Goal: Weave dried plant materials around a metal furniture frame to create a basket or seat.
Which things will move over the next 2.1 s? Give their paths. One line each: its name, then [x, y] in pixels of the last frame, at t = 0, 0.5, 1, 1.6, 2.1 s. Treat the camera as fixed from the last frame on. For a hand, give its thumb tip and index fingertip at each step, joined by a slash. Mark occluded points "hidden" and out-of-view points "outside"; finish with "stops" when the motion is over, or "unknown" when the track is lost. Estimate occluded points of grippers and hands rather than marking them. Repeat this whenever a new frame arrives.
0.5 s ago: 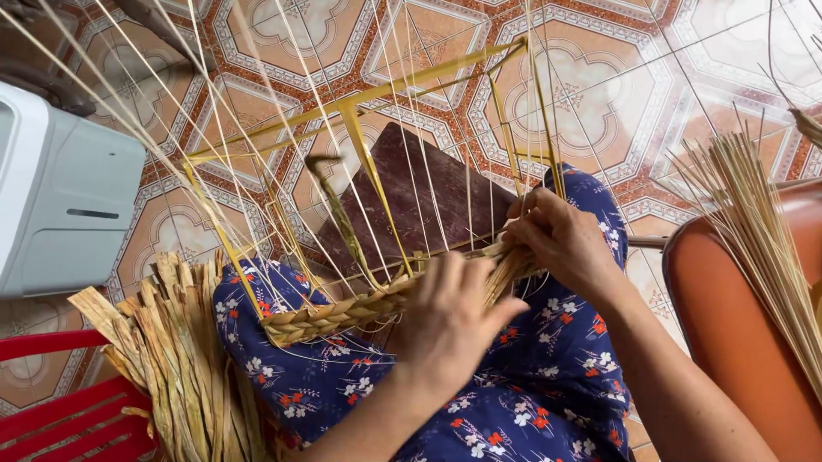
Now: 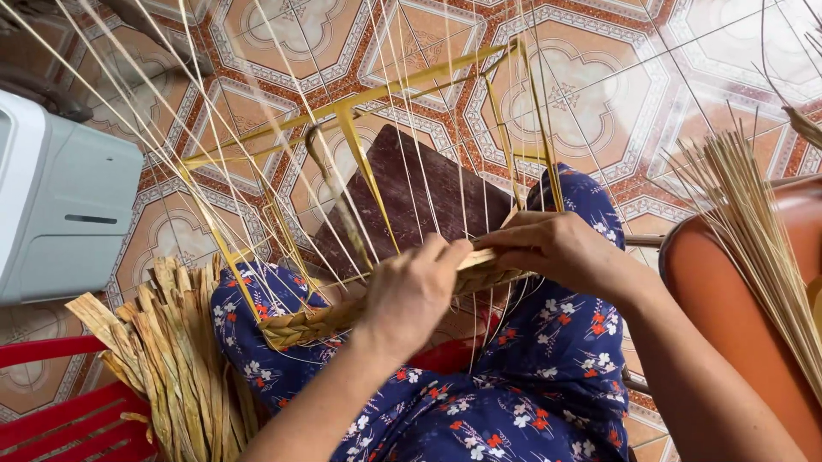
dried water hyacinth strand: [344, 218] [377, 264] [371, 280] [337, 167] [331, 226]
left hand: [453, 258]/[466, 248] [491, 260]/[482, 252] [400, 206]/[441, 202] [457, 225]/[454, 204] [465, 234]/[454, 221]
right hand: [502, 259]/[486, 237] [501, 234]/[504, 221] [495, 229]/[491, 225] [489, 224]/[483, 215] [492, 232]/[483, 223]

